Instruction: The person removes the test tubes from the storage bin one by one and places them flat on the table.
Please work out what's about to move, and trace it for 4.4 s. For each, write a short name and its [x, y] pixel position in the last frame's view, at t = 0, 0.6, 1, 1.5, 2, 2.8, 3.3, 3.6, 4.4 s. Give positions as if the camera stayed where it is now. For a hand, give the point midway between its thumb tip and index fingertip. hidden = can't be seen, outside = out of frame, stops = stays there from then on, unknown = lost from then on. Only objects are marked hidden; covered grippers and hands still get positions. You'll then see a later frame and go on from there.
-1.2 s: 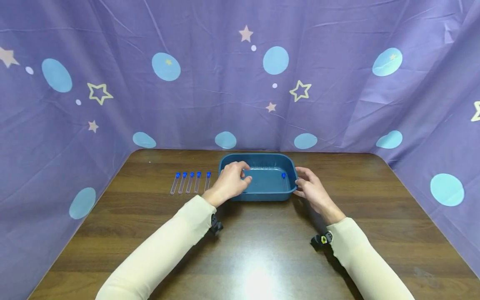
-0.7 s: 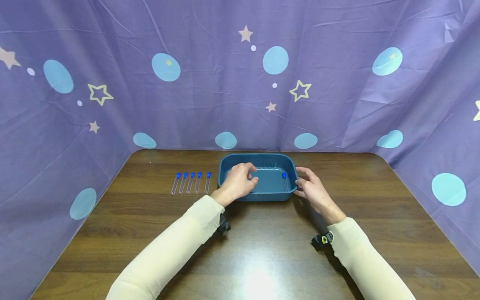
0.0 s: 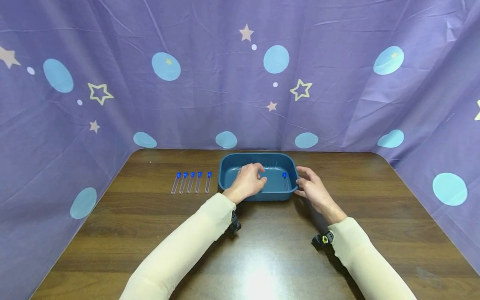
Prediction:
left hand: [260, 174] [264, 173] [267, 174] [270, 176] [274, 177] [279, 174] [282, 175] [281, 177] [280, 179]

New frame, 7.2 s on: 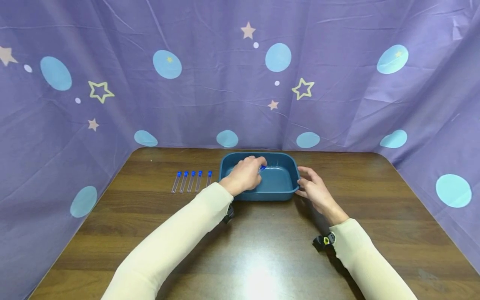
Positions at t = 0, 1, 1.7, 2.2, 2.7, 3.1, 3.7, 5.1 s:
clear test tube with blue cap: [260, 170] [245, 172] [232, 171] [225, 171] [217, 171] [213, 171] [203, 173] [181, 176]
left hand: [256, 169] [243, 170] [231, 170] [223, 169] [215, 169] [210, 169] [200, 171] [178, 174]

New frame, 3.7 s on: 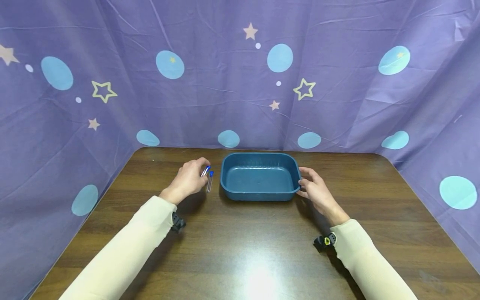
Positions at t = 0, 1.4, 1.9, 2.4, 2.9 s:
clear test tube with blue cap: [205, 172] [182, 176] [175, 177] stops
left hand: [202, 171] [180, 173] [172, 174] stops

